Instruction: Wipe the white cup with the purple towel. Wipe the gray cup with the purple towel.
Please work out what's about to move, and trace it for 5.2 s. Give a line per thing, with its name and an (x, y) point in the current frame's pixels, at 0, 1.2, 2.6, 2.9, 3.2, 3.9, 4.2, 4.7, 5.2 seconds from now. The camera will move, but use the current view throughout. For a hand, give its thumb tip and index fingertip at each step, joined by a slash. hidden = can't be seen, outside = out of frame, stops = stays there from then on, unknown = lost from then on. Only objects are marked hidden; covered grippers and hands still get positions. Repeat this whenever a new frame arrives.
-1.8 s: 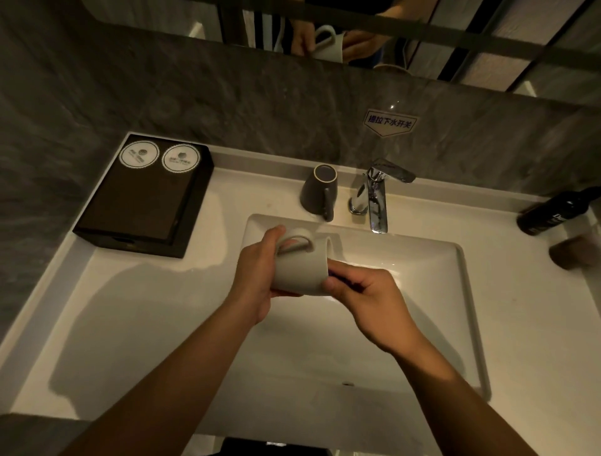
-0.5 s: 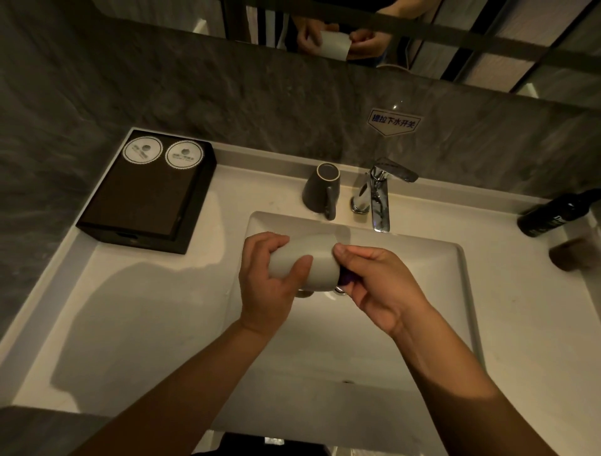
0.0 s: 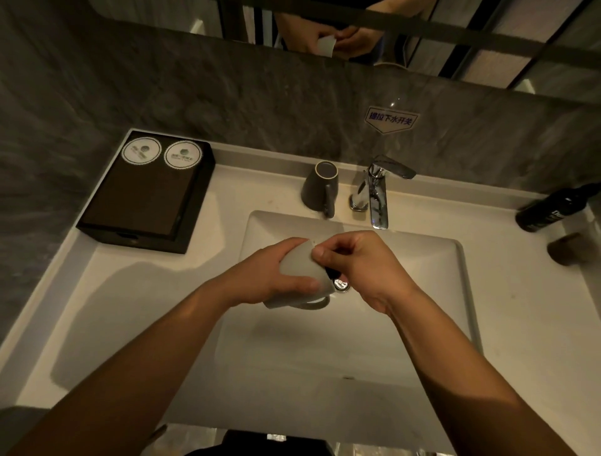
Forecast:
white cup: (301, 273) (288, 242) (249, 191) (237, 173) (233, 168) (228, 171) stops
dark gray cup: (320, 187) (320, 187) (320, 187) (320, 187) (320, 187) (320, 187) (326, 185) (307, 193) (291, 213)
purple towel: (332, 274) (329, 234) (307, 280) (295, 264) (289, 253) (325, 247) (334, 255) (346, 218) (308, 222)
left hand: (320, 282)/(315, 244) (294, 225)/(280, 212) (267, 209)/(240, 165) (255, 192)/(234, 157) (248, 186)/(227, 150) (338, 187)/(311, 150) (342, 189)/(319, 171) (310, 193)/(300, 176) (294, 193)/(299, 188)
right hand: (316, 252)/(312, 256) (334, 231)/(330, 216) (328, 248)/(310, 257) (313, 240)/(300, 247) (302, 239)/(294, 236) (331, 239)/(328, 232) (341, 247)/(337, 240) (354, 212)/(356, 199) (310, 212)/(319, 184)

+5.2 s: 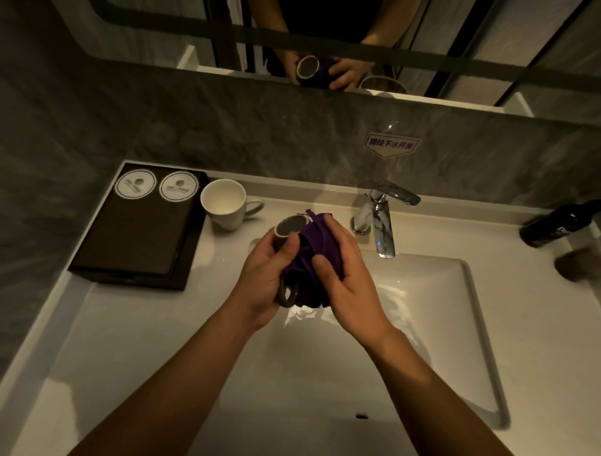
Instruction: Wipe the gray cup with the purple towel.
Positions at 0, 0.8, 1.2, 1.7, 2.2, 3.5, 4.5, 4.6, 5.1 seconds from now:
dark gray cup: (296, 252) (327, 268) (338, 255) (327, 257) (319, 263) (338, 272) (328, 265) (325, 260) (318, 245)
purple towel: (314, 260) (359, 273) (359, 263) (342, 233) (336, 249) (356, 261) (347, 277) (345, 276) (329, 276)
left hand: (298, 232)/(302, 223) (343, 260)/(334, 220) (330, 230)/(311, 247) (292, 214)/(311, 243) (289, 216)/(306, 247) (369, 268)/(340, 231) (353, 248)/(328, 215) (343, 242)/(325, 210) (321, 215)/(302, 213)
right hand: (316, 252)/(323, 219) (344, 237)/(328, 240) (364, 246)/(351, 238) (340, 239)/(343, 212) (336, 211)/(325, 220) (365, 238)/(337, 250) (350, 237)/(335, 237) (360, 231)/(340, 234) (344, 262)/(366, 233)

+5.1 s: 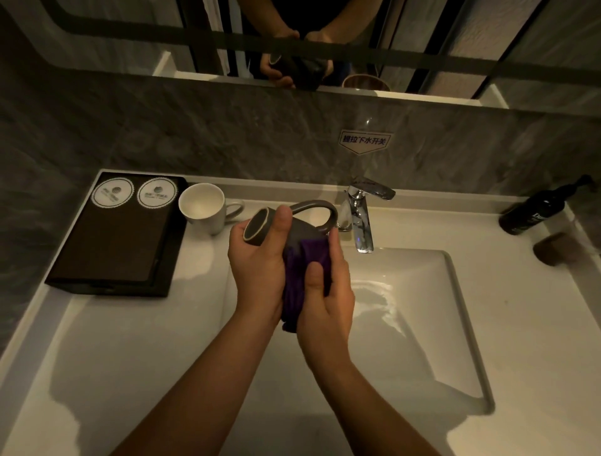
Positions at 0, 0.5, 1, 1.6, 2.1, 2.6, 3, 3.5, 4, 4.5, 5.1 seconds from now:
dark gray cup: (289, 243) (290, 246) (296, 243) (297, 255) (289, 270) (267, 241) (267, 245) (283, 268) (290, 263) (302, 282) (289, 296)
purple towel: (302, 274) (317, 263) (325, 278) (335, 268) (304, 229) (302, 241) (299, 273) (367, 206) (314, 239) (319, 279) (334, 286)
left hand: (288, 213)/(274, 213) (294, 227)/(274, 214) (289, 230)/(280, 213) (300, 240)/(285, 231) (281, 220)/(298, 234) (276, 215)/(256, 207) (280, 226)/(239, 198) (309, 290)/(274, 226) (324, 299)/(296, 227) (333, 327)/(306, 240) (290, 268)/(289, 244)
right hand: (316, 259)/(337, 229) (345, 230)/(319, 228) (333, 229)/(336, 209) (331, 221)/(332, 206) (311, 223)/(315, 198) (292, 265)/(307, 222) (308, 254)/(313, 218) (371, 189)/(381, 169) (297, 253)/(313, 187) (311, 269)/(312, 262) (308, 292)/(333, 284)

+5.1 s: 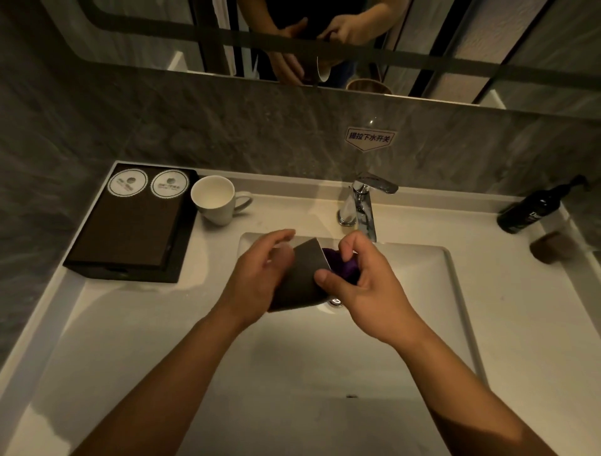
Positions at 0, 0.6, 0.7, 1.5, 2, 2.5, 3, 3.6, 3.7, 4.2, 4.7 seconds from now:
purple towel: (341, 266) (324, 277) (325, 281) (341, 294) (350, 290) (321, 283) (338, 280) (339, 295) (344, 290) (324, 285) (327, 290)
left hand: (301, 248)/(298, 230) (281, 236)/(286, 246) (284, 238)/(285, 252) (291, 235)/(309, 263) (310, 276)/(287, 249) (276, 245)/(283, 251) (285, 253)/(283, 242) (289, 248)/(290, 255) (296, 258)/(289, 252) (288, 227)/(301, 259) (276, 248)/(282, 242)
right hand: (316, 272)/(341, 263) (317, 287)/(301, 263) (317, 285)/(310, 276) (323, 300)/(317, 286) (335, 256)/(327, 264) (304, 286)/(304, 280) (320, 258)/(319, 266) (322, 265)/(322, 278) (332, 252)/(321, 263) (312, 288)/(312, 283) (314, 253)/(308, 261)

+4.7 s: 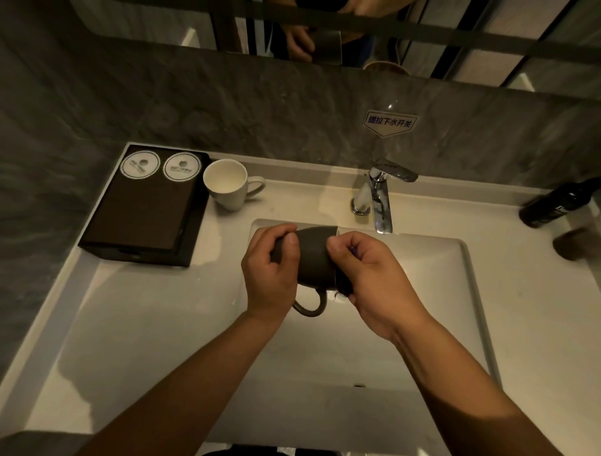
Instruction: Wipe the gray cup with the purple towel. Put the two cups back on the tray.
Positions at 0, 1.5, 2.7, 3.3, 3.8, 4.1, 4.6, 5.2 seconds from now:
dark gray cup: (312, 258) (280, 271) (244, 247) (253, 237) (196, 191) (152, 158) (119, 137) (113, 141)
purple towel: (343, 280) (306, 267) (310, 198) (303, 199) stops
left hand: (290, 235)/(296, 229) (257, 247)/(267, 247) (225, 235)/(242, 236) (223, 231)/(242, 234) (165, 284)/(134, 273) (157, 281)/(113, 263) stops
right hand: (329, 242)/(323, 250) (298, 265)/(286, 258) (298, 210)/(298, 198) (281, 249)/(282, 251) (219, 209)/(225, 214) (172, 173)/(180, 182) (135, 151)/(145, 161) (127, 152)/(138, 161)

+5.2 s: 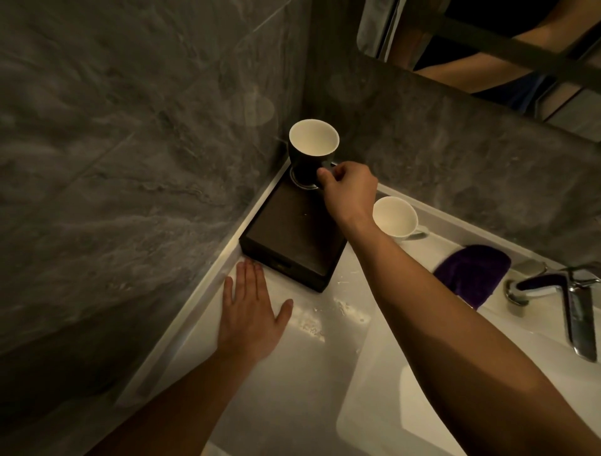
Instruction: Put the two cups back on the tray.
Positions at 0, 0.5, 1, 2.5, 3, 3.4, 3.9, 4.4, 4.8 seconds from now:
white cup: (394, 219) (394, 219) (393, 223) (370, 168) (366, 169) (360, 175) stops
right hand: (322, 168)/(326, 178) (354, 187)/(355, 189) (420, 233)/(414, 229) (371, 184)/(374, 199) (363, 186)/(367, 202) (369, 175)/(383, 173) (312, 162)/(319, 110) (310, 163)/(299, 112) (300, 152)/(314, 123)

